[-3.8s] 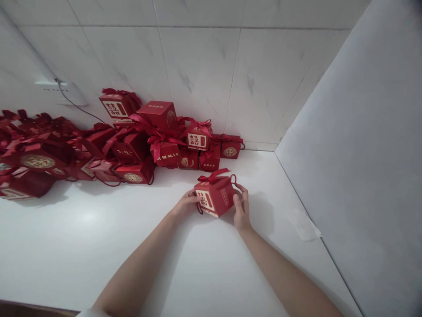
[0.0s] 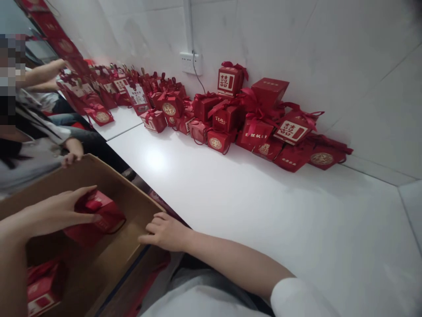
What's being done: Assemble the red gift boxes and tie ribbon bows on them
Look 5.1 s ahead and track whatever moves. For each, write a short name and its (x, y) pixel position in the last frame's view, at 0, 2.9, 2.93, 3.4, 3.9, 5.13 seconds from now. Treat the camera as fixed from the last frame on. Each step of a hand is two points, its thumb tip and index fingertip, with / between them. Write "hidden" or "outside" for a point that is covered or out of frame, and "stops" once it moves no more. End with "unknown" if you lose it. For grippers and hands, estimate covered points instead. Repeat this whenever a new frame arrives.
red double-happiness gift box: hidden hidden hidden (100, 245) (88, 256) (135, 192)
right hand: (150, 234)/(145, 236) (123, 264)/(129, 269) (126, 260)/(132, 265) (143, 248)/(146, 247) (137, 266)/(137, 246) (195, 226)/(192, 229)

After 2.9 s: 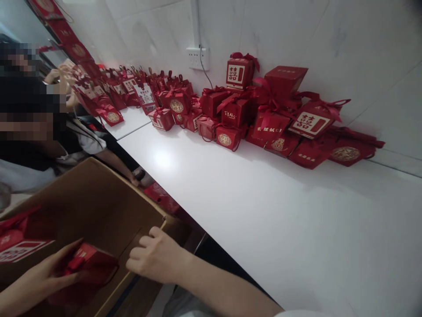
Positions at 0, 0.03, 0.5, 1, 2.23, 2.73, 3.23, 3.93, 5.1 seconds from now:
red double-happiness gift box: hidden hidden (112, 241) (102, 251) (145, 190) hidden hidden hidden hidden
red gift box with gold medallion and large bow: (269, 129) (269, 129) (269, 129) (269, 129) (269, 129) (269, 129) (269, 129) (265, 120) (294, 206)
red gift box with small gold lettering: (284, 86) (284, 86) (284, 86) (284, 86) (284, 86) (284, 86) (284, 86) (284, 86) (252, 148)
right hand: (134, 262)/(140, 267) (137, 258)/(143, 263) (154, 246)/(156, 245) (148, 264)/(148, 244) (206, 225)/(203, 228) (205, 223)/(202, 227) (247, 245)/(244, 250) (287, 247)/(284, 237) (282, 246)/(278, 237)

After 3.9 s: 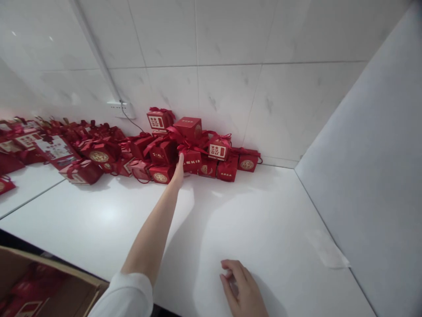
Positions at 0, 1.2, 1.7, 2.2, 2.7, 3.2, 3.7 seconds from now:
red gift box with gold medallion and large bow: (191, 160) (225, 229) (225, 229) (225, 229) (226, 226) (223, 203) (225, 194)
red gift box with small gold lettering: (189, 130) (177, 191) (191, 186) (186, 182) stops
left hand: (182, 152)/(187, 157) (183, 190)/(175, 182) (190, 196)/(175, 176) (192, 199)/(170, 181) (205, 214)/(210, 201) (217, 210)/(208, 188) (211, 189)/(226, 194)
right hand: (227, 276)/(223, 267) (224, 278)/(219, 270) (226, 275)/(221, 270) (225, 276)/(219, 275) (226, 271)/(224, 260) (225, 275)/(224, 250) (228, 207)/(241, 191)

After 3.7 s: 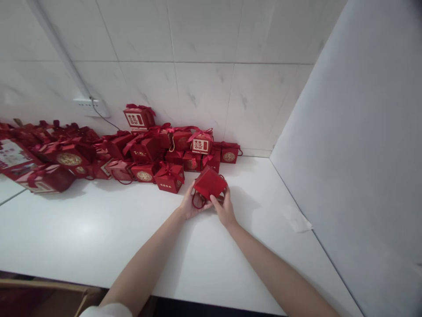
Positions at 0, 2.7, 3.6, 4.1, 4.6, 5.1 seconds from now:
red gift box with gold medallion and large bow: (210, 187) (216, 198) (214, 205) (212, 215) stops
left hand: (197, 183)/(211, 186) (203, 191)/(204, 182) (205, 196)/(202, 201) (207, 197)/(202, 208) (209, 202)/(194, 209) (218, 208)/(215, 210)
right hand: (213, 197)/(224, 181) (236, 188)/(227, 181) (224, 198)/(224, 200) (224, 209)/(232, 214) (223, 210)/(232, 213) (220, 203)/(229, 209)

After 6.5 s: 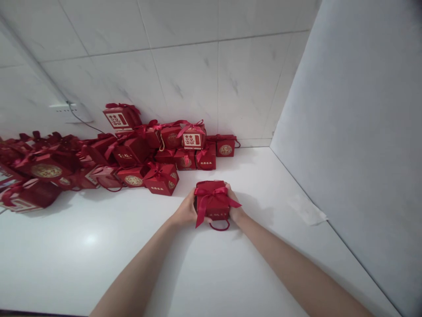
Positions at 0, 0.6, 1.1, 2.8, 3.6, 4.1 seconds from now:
red gift box with gold medallion and large bow: (212, 201) (211, 196) (211, 198) (214, 191) (217, 191) (218, 192)
left hand: (213, 223)/(208, 188) (210, 215)/(206, 188) (212, 214)/(208, 188) unknown
right hand: (225, 184)/(209, 186) (215, 215)/(212, 187) (219, 206)/(213, 186) (225, 202)/(220, 182) (221, 210)/(221, 177) (219, 209)/(219, 178)

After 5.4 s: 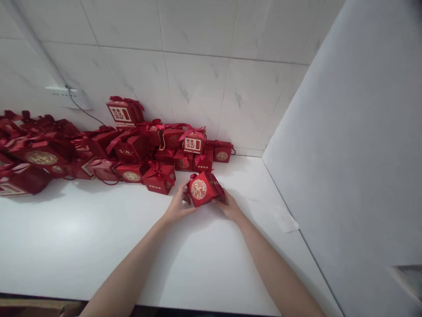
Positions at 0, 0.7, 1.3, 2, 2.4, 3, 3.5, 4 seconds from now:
red gift box with gold medallion and large bow: (204, 188) (218, 198) (214, 199) stops
left hand: (198, 207)/(189, 181) (204, 214)/(204, 189) (205, 204)/(198, 181) (200, 201)/(198, 184) stops
right hand: (213, 200)/(213, 188) (220, 202)/(223, 189) (225, 205)/(218, 188) (225, 200)/(218, 188) stops

